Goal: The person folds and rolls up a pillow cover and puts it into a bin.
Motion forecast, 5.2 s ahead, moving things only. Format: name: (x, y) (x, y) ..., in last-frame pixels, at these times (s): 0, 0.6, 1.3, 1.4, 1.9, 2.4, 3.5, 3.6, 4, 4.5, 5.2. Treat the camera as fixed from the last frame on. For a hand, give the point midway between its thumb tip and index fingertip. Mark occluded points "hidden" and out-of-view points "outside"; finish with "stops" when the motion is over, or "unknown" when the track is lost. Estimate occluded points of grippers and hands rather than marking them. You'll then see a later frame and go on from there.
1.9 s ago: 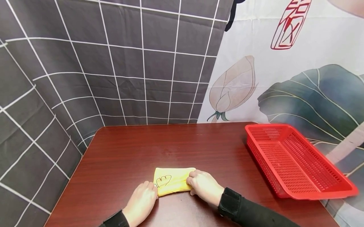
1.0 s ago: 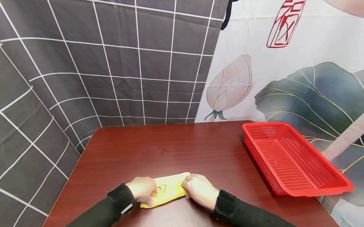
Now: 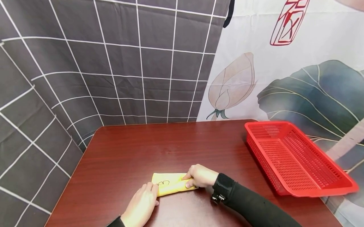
left hand: (159, 198) (157, 193) (154, 191) (153, 192) (153, 190) (156, 195) (164, 186) (164, 185) (163, 184) (164, 188) (164, 188)
right hand: (186, 186) (186, 183) (185, 188) (185, 188) (186, 187) (187, 189) (184, 184) (183, 182) (179, 181) stops

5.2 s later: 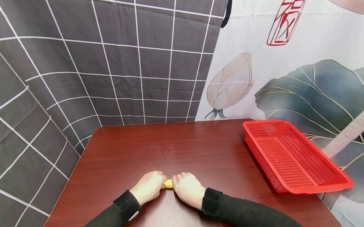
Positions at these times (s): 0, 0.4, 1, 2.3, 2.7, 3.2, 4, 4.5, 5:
yellow pillow cover: (168, 184) (168, 184) (166, 185) (168, 190) (175, 174) (230, 130) (275, 133) (267, 145) hidden
left hand: (163, 188) (164, 188) (163, 189) (160, 193) (154, 180) (135, 179) (112, 173) (101, 171) unknown
right hand: (178, 182) (178, 184) (178, 184) (180, 194) (192, 176) (246, 137) (291, 142) (281, 154) unknown

